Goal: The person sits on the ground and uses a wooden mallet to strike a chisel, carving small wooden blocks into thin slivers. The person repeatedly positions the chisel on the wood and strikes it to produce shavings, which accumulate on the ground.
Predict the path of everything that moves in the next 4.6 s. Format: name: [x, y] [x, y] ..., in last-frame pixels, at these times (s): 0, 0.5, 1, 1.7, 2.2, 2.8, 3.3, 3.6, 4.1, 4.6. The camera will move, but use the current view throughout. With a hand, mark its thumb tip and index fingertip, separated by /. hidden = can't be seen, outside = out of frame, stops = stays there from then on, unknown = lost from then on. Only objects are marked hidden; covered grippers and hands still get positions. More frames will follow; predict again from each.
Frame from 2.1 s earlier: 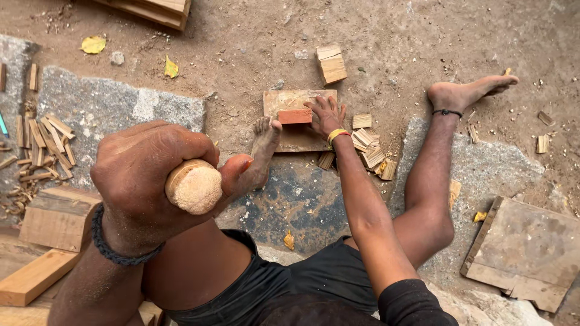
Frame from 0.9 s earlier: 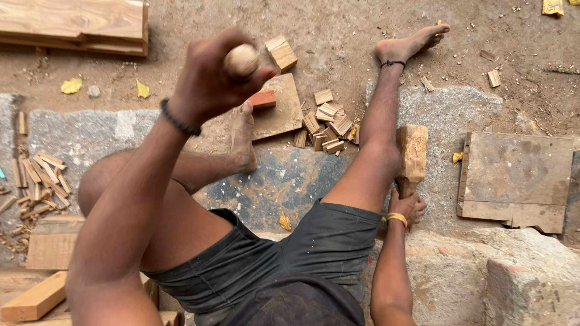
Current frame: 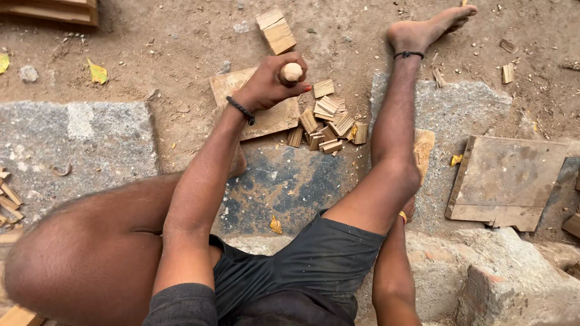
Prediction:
wide chisel with wooden handle: [290, 73] [291, 83] [282, 68] [278, 64] [285, 65] [285, 57] [288, 64] [290, 73] [288, 64] [292, 68]
large wooden mallet: [422, 158] [425, 157] [440, 165] [511, 234] hidden outside outside outside [500, 283] hidden
left hand: [310, 88]/[301, 77] [308, 94]/[299, 85] [301, 82]/[292, 74] [297, 80]/[290, 72] [302, 82]/[294, 71] [303, 78]/[296, 66] [304, 82]/[297, 70] [306, 90]/[299, 80] [304, 82]/[298, 70] [303, 88]/[299, 76]
right hand: [389, 185]/[406, 189] [393, 184]/[405, 189] [397, 183]/[404, 188] [464, 180]/[476, 177] [412, 169]/[424, 168] [454, 186]/[487, 174] [432, 179]/[459, 168] [435, 179]/[460, 172] [476, 173]/[507, 163] [356, 131]/[370, 124]

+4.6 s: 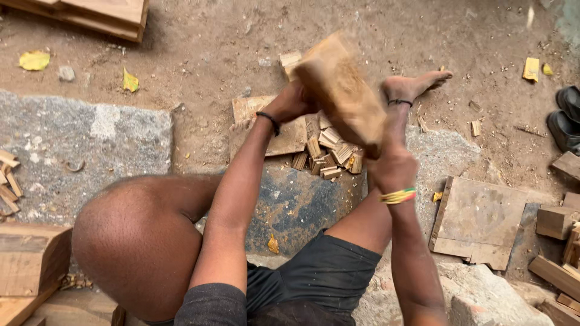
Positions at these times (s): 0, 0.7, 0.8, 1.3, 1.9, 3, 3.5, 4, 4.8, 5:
wide chisel with wooden handle: [313, 95] [317, 99] [319, 101] [316, 96] [313, 89] [221, 104] [224, 109] [227, 102] [305, 90] [301, 91]
large wooden mallet: [346, 98] [533, 180] [557, 194] [332, 123] [416, 183] [404, 178] [413, 176] [411, 173] stops
left hand: [321, 112]/[318, 103] [329, 115]/[322, 106] [329, 118]/[321, 108] [310, 124]/[306, 113] [325, 101]/[318, 89] [272, 111]/[263, 97] [265, 107]/[257, 108] [272, 112]/[261, 108] [324, 102]/[314, 95] [321, 99]/[312, 94]
right hand: [366, 151]/[379, 145] [463, 170]/[479, 167] [509, 169]/[533, 166] [344, 172]/[362, 155] [383, 215]/[383, 215] [382, 206]/[379, 208] [391, 205]/[388, 207] [391, 202]/[385, 203] [386, 200]/[383, 201] [386, 200]/[383, 202]

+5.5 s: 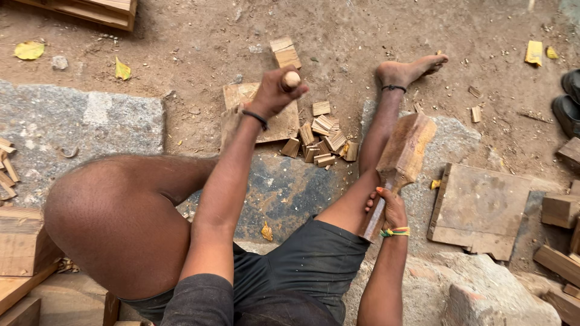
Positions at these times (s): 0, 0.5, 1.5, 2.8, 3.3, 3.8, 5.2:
wide chisel with wooden handle: [290, 81] [271, 76] [271, 81] [282, 78] [282, 83] hidden [282, 92]
large wooden mallet: [402, 159] [401, 161] [404, 160] [445, 66] [355, 87] [310, 77] [359, 170]
left hand: [308, 85]/[299, 83] [292, 84]/[280, 81] [293, 90]/[281, 87] [297, 87]/[286, 84] [299, 97]/[289, 90] [290, 97]/[283, 90] [294, 104]/[288, 97]
right hand: [380, 188]/[378, 190] [379, 189]/[376, 193] [378, 188]/[377, 191] [369, 122]/[387, 112] [338, 147]/[362, 123] [334, 133]/[351, 122] [360, 213]/[377, 208]

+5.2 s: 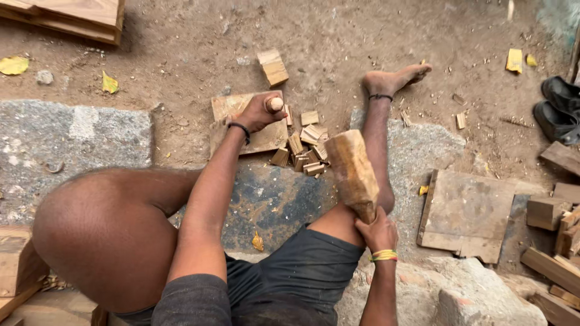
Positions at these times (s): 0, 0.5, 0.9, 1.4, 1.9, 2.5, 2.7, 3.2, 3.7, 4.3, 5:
wide chisel with wooden handle: [275, 105] [267, 100] [264, 98] [262, 93] [261, 88] [266, 92] [265, 93] [251, 86] [264, 94] [263, 86] [260, 88]
large wooden mallet: [355, 177] [396, 168] [412, 90] [291, 110] [347, 136] [377, 149] [370, 146] [371, 148] [368, 146] [371, 147] [495, 109]
left hand: [287, 116]/[281, 109] [282, 109]/[273, 106] [279, 106]/[271, 103] [267, 106]/[261, 102] [280, 95]/[272, 92] [283, 103]/[273, 99] [281, 102]/[270, 99] [272, 97]/[263, 95] [282, 104]/[270, 101] [281, 101]/[270, 96] [280, 99]/[272, 91]
right hand: [358, 219]/[375, 213] [371, 210]/[380, 206] [366, 148]/[376, 142] [327, 138]/[337, 123] [345, 187]/[355, 173] [360, 183]/[359, 186] [354, 183]/[353, 186] [356, 185]/[358, 180] [354, 183]/[353, 187] [355, 185]/[355, 190] [396, 162]/[405, 157]

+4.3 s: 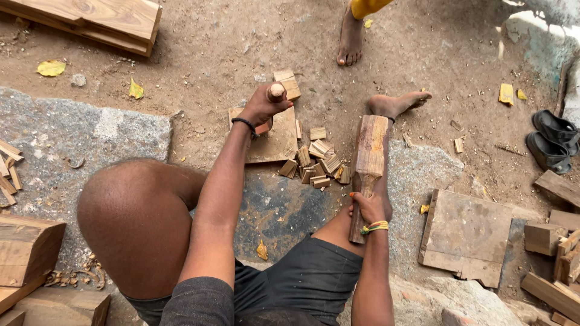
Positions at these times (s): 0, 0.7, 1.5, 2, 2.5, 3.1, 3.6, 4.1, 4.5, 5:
wide chisel with wooden handle: [276, 91] [273, 93] [275, 90] [275, 97] [281, 107] [277, 99] [279, 97] [269, 90] [260, 92] [270, 98]
large wooden mallet: [371, 159] [491, 119] [362, 73] [340, 79] [349, 135] [388, 198] [396, 191] [402, 189] [399, 188] [399, 185]
left hand: [292, 107]/[283, 101] [291, 105]/[284, 96] [289, 107]/[288, 91] [290, 111]/[286, 103] [295, 115]/[287, 109] [291, 110]/[285, 101] [292, 105]/[289, 96] [287, 98]/[279, 94] [281, 105]/[271, 100] [288, 111]/[278, 104]
right hand: [354, 194]/[353, 199] [401, 164]/[409, 160] [349, 140]/[376, 113] [347, 134]/[358, 132] [337, 176]/[346, 169] [367, 231]/[368, 233] [373, 220]/[371, 220] stops

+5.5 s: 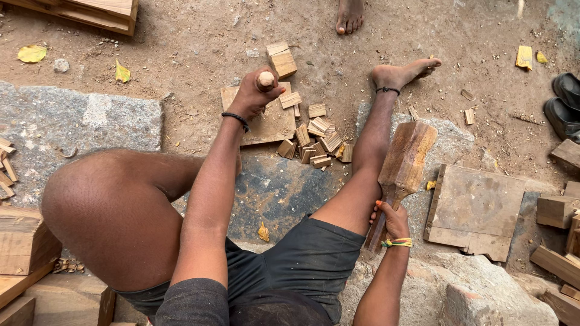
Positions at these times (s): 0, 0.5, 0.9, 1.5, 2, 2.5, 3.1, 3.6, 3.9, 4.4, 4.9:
wide chisel with wooden handle: [266, 81] [259, 73] [266, 78] [267, 78] [267, 79] [267, 83] [266, 88] [268, 93] [271, 83] [268, 86] [243, 86]
large wooden mallet: [402, 169] [399, 169] [450, 123] [297, 85] [421, 52] [306, 83] [301, 83] [332, 130] [388, 157] [383, 154] [381, 148]
left hand: [283, 91]/[272, 86] [280, 85]/[270, 80] [285, 91]/[275, 84] [285, 89]/[282, 74] [284, 94]/[275, 89] [287, 98]/[283, 89] [280, 98]/[278, 92] [282, 104]/[278, 97] [289, 94]/[281, 88] [285, 95]/[278, 88] [255, 75]/[246, 71]
right hand: [379, 202]/[378, 203] [376, 204]/[375, 205] [386, 170]/[393, 169] [323, 139]/[340, 130] [337, 121]/[353, 113] [322, 149]/[338, 139] [320, 143]/[337, 129] [334, 178]/[346, 170] [368, 197]/[369, 195] [362, 188]/[362, 188] [363, 186]/[362, 187]

